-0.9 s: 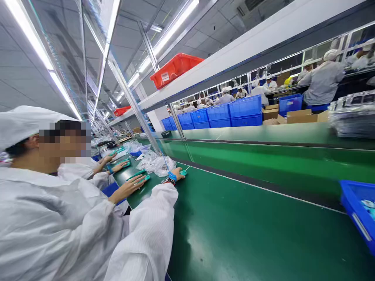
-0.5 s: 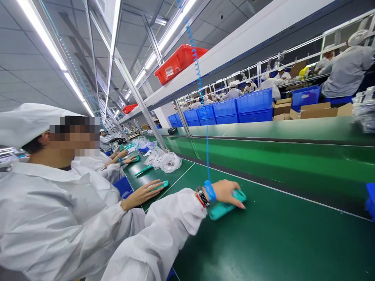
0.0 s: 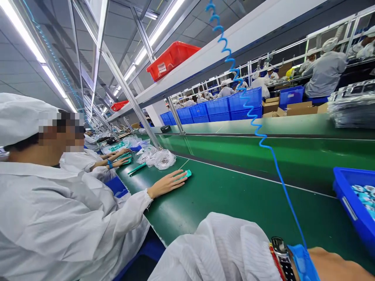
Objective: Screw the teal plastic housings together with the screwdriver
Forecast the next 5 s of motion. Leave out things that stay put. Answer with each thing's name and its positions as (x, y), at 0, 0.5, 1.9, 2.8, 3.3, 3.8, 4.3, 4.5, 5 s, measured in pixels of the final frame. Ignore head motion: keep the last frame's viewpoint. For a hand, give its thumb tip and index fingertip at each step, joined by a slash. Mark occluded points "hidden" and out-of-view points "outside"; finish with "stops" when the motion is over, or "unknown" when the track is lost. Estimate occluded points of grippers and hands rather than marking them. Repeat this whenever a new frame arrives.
teal plastic housing: (262, 229) outside outside outside outside outside outside outside outside

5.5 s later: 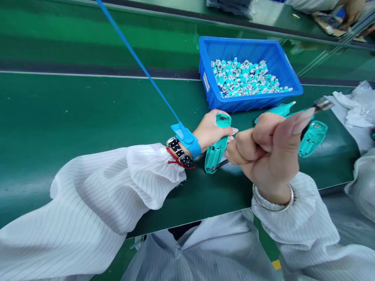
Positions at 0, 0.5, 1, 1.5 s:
thin metal screwdriver: (270, 135) (267, 147) (270, 137) (270, 146)

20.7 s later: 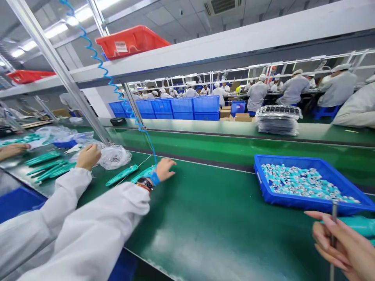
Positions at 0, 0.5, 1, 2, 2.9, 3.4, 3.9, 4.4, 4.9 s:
thin metal screwdriver: (333, 240) (300, 216) (311, 214) (290, 206) (298, 209) (293, 211) (293, 223) (287, 222) (282, 223)
teal plastic housing: (145, 175) (184, 195) (263, 234) (263, 239) (265, 241) (264, 241) (265, 241) stops
left hand: (181, 172)/(181, 169) (198, 179)/(197, 179) (277, 207)/(269, 210) (278, 214)/(270, 213) (276, 207)/(269, 212) stops
right hand: (322, 217)/(309, 213) (295, 198)/(283, 193) (347, 204)/(322, 225) (295, 198)/(291, 218) (324, 196)/(311, 219) (306, 203)/(299, 224) (307, 211)/(301, 239) (298, 211)/(293, 236) (285, 213)/(286, 239)

